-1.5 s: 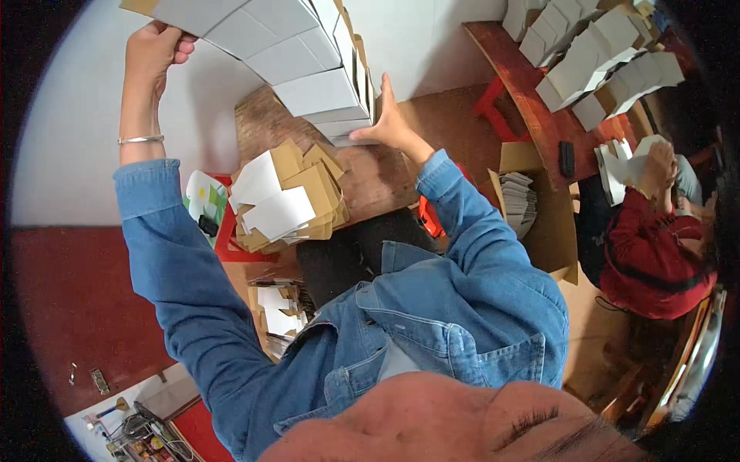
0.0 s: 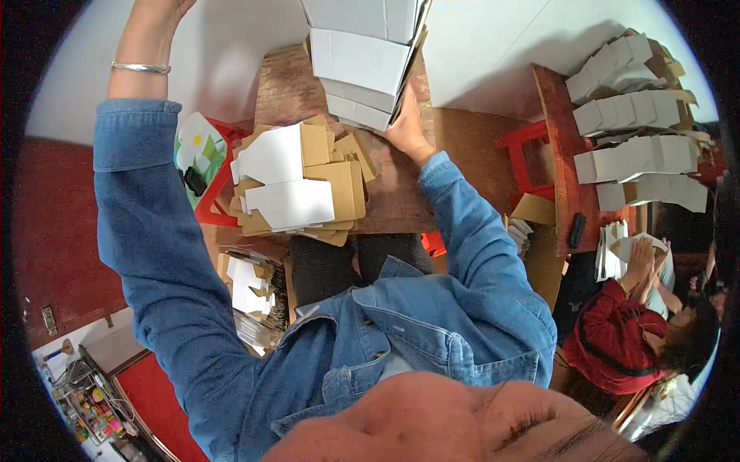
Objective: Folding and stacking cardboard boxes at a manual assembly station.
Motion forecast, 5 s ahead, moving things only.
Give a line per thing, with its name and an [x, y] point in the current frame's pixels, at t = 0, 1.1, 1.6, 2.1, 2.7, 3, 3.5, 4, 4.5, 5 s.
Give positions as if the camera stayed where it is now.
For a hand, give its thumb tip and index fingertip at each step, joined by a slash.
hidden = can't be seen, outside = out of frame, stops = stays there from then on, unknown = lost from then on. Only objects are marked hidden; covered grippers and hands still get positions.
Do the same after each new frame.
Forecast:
tall stack of folded white boxes: [363, 55] [246, 29] [257, 21] [255, 17] [254, 14] [255, 10] [251, 6] [251, 12] [253, 13] [251, 24]
right hand: [371, 115]/[400, 75] [290, 74]/[295, 41] [288, 89]/[314, 37] [280, 71]/[306, 31] [284, 71]/[316, 28] [302, 66]/[339, 25] outside outside [275, 10]/outside [284, 82]/[306, 39]

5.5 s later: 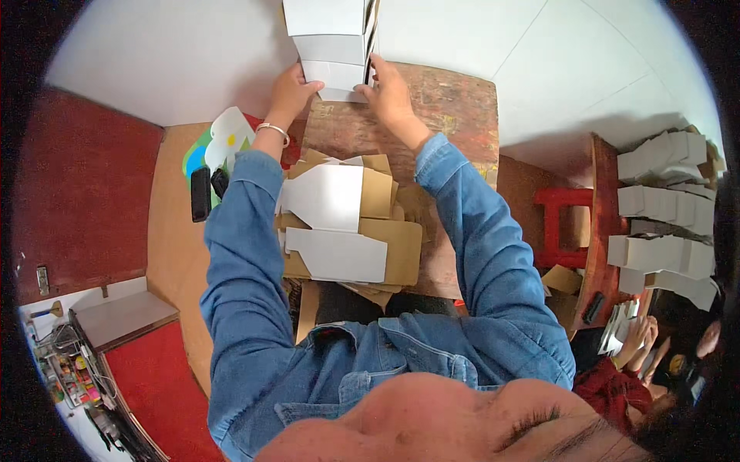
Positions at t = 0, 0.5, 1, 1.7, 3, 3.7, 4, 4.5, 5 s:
tall stack of folded white boxes: [331, 25] [320, 29] [376, 139] stops
white and brown cardboard box blank: [348, 254] [348, 254] [348, 254] [348, 254] [465, 289] [442, 342] [443, 375] [449, 366] [437, 363]
left hand: [323, 86]/[314, 70] [322, 85]/[314, 65] [289, 148]/[282, 125] [291, 250]/[287, 221] [383, 333]/[353, 285] [422, 370]/[420, 371] [428, 373]/[430, 371] [427, 368]/[427, 356] [415, 349]/[422, 328]
right hand: [359, 88]/[373, 56] [358, 80]/[388, 49] [423, 141]/[427, 115] [459, 250]/[462, 237] [496, 300]/[484, 282] [472, 314]/[461, 301] [520, 342]/[513, 315] [492, 328]/[493, 317] [470, 348]/[465, 332]

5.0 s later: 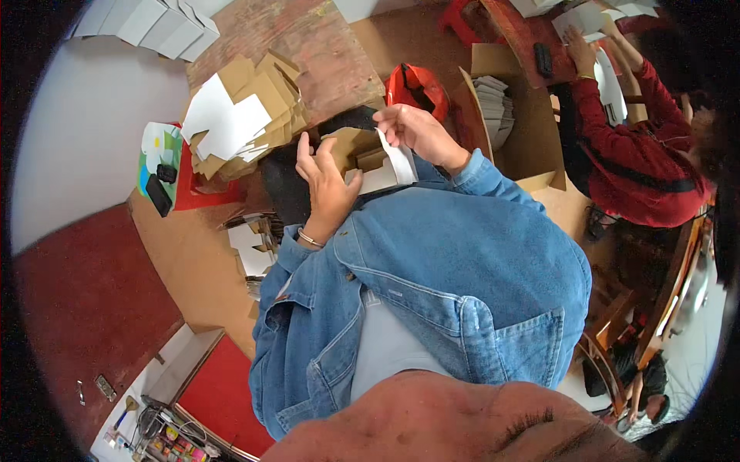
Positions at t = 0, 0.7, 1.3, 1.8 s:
white and brown cardboard box blank: [370, 159] [382, 157] stops
left hand: [359, 171]/[334, 138] [378, 187]/[353, 138] [380, 189]/[371, 149] [388, 183]/[355, 133]
right hand: [394, 126]/[378, 116] [388, 135]/[380, 127] [387, 122]/[382, 123] [390, 152]/[378, 131]

